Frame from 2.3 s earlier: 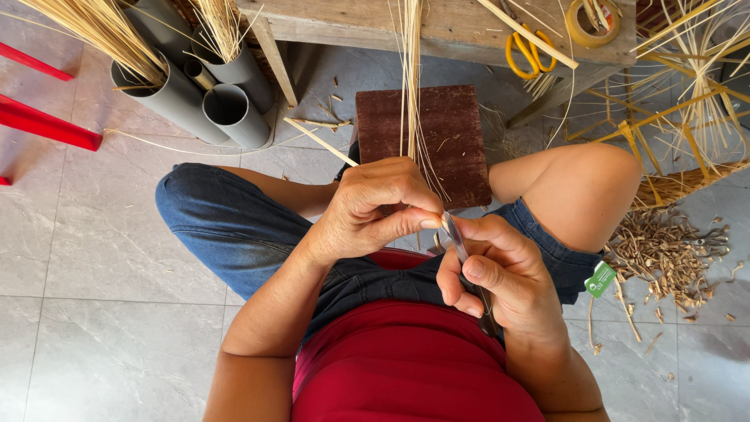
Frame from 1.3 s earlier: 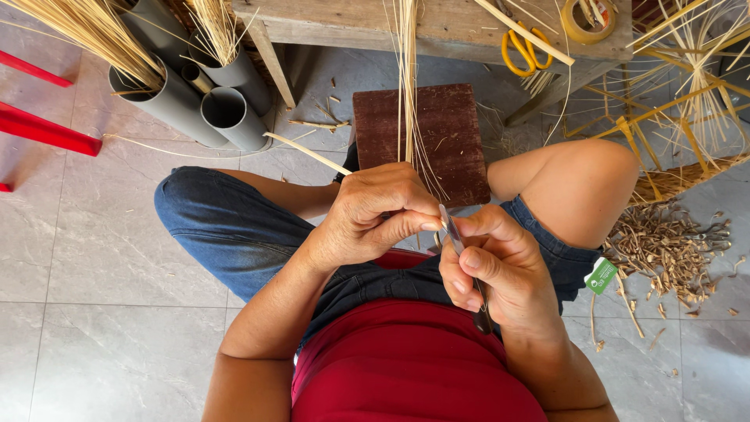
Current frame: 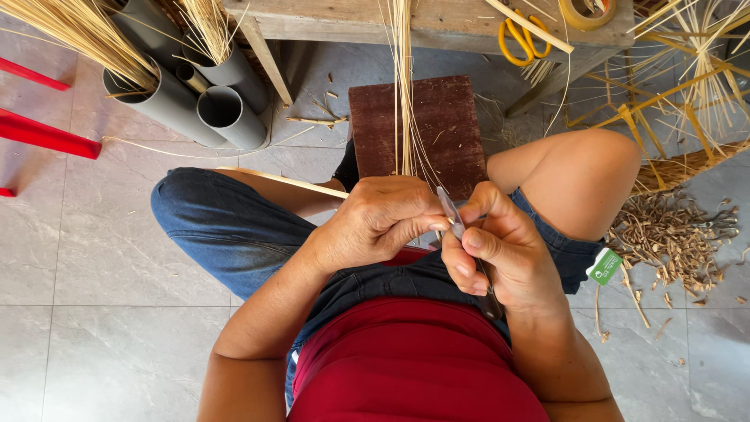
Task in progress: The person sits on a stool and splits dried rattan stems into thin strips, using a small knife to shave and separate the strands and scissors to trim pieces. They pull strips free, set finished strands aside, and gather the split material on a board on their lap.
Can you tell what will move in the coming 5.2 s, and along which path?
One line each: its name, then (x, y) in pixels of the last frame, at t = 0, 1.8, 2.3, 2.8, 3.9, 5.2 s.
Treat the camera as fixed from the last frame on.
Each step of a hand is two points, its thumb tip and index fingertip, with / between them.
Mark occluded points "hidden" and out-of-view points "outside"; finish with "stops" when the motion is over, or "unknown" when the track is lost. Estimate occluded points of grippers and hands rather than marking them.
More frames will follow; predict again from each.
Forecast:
small knife with dark handle: (468, 249) hidden hidden hidden (452, 275) (472, 214)
long pale rattan strip: (328, 191) (358, 253) (344, 249) (350, 240) (420, 257) (417, 190)
left hand: (447, 230)/(447, 220) (380, 384)/(396, 388) (377, 384)/(382, 380) (418, 378)/(437, 375) (419, 268)/(414, 254) (379, 180)/(387, 175)

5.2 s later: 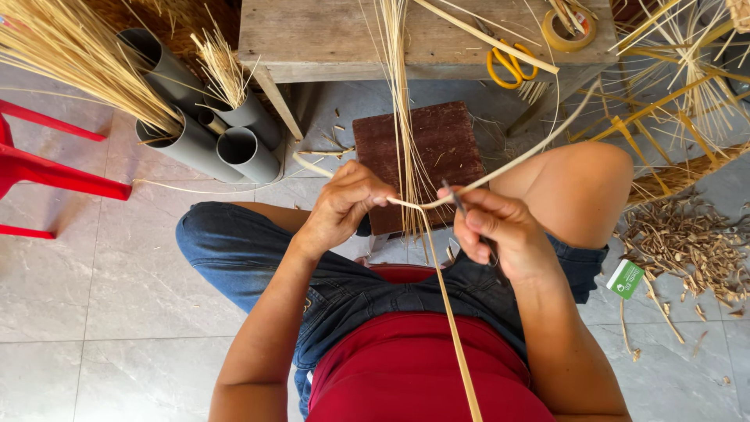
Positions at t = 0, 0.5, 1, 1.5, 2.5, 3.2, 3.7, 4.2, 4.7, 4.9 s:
small knife with dark handle: (475, 229) (463, 233) (470, 190) (451, 213) (443, 221) (429, 187) (417, 158) (449, 114) (431, 122) (424, 125)
long pale rattan strip: (420, 209) (420, 192) (405, 180) (411, 193) (411, 215) (413, 243) (401, 247) (377, 245) (370, 240) (389, 215)
thin curved rattan strip: hidden hidden hidden hidden hidden hidden hidden hidden (395, 300) (418, 269)
left hand: (383, 202)/(390, 197) (406, 192)/(409, 188) (396, 177)/(402, 176) (385, 184)/(389, 184) (390, 185)/(395, 185) (381, 165)/(396, 180) (399, 186)/(408, 192) (397, 199)/(403, 207) (369, 207)/(376, 209) (390, 172)/(394, 173)
right hand: (475, 216)/(449, 195) (444, 209)/(429, 183) (465, 169)/(447, 149) (437, 190)/(420, 177) (424, 198)/(412, 178) (416, 167)/(407, 143) (416, 165)/(413, 133) (445, 118)/(468, 71) (500, 80)/(494, 72) (417, 141)/(413, 144)

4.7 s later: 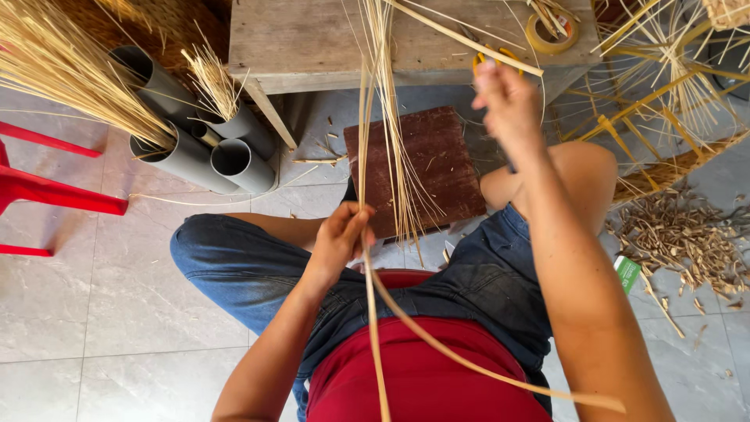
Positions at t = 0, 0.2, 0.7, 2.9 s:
small knife with dark handle: (421, 127) (414, 131) (411, 147) hidden
long pale rattan strip: (366, 246) (384, 221) (396, 214) (225, 215)
thin curved rattan strip: (393, 305) (414, 273) (424, 257) hidden
left hand: (363, 213)/(370, 215) (382, 178)/(387, 179) (394, 174)/(398, 184) (197, 193)/(206, 190)
right hand: (487, 84)/(481, 77) (408, 146)/(405, 149) (397, 154)/(400, 159) unknown

